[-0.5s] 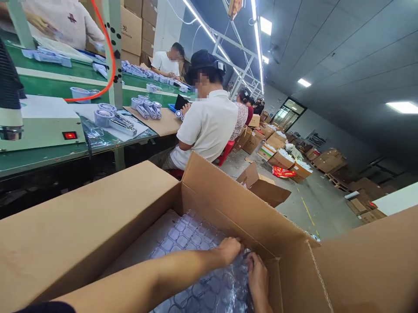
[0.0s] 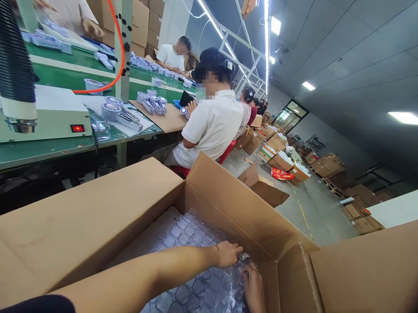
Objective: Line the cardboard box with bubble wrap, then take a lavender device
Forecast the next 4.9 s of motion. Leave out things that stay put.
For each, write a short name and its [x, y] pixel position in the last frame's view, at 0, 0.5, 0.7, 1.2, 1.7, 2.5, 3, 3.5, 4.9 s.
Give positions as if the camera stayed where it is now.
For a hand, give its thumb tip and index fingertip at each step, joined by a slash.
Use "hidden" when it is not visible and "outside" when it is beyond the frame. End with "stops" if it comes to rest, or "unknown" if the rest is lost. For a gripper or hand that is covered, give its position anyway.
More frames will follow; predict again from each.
clear plastic wrap: [232, 280] [231, 282] [233, 284] [235, 287] [237, 285] [239, 274] [231, 291] [224, 290] [213, 287]
right hand: [245, 273]/[238, 273] [248, 270]/[243, 273] [242, 282]/[237, 280] [249, 275]/[244, 277] unknown

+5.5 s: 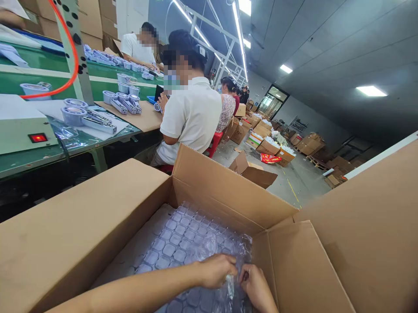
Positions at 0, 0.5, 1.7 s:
left hand: [224, 284]/[226, 287] [212, 307]/[211, 305] [214, 290]/[218, 282]

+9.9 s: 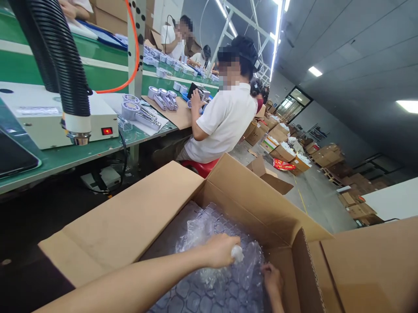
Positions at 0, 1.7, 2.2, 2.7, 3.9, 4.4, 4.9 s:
clear plastic wrap: [212, 256] [216, 265] [214, 250] [216, 266] [216, 268] [218, 277] [215, 290]
left hand: [229, 261]/[237, 252] [229, 260]/[237, 240] [229, 242]/[230, 243] [229, 250]/[236, 251] [230, 262]/[233, 264] [225, 267]/[237, 266] [232, 299]/[241, 281]

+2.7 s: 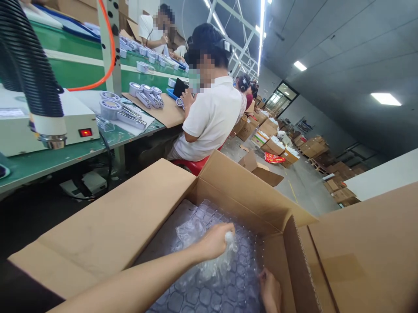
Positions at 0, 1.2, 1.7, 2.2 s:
clear plastic wrap: [212, 256] [212, 258] [214, 266] [213, 279]
left hand: [224, 240]/[230, 240] [225, 251]/[228, 253] [221, 256]/[232, 254] [228, 283]/[236, 267]
right hand: [261, 275]/[257, 279] [262, 303]/[260, 296] unknown

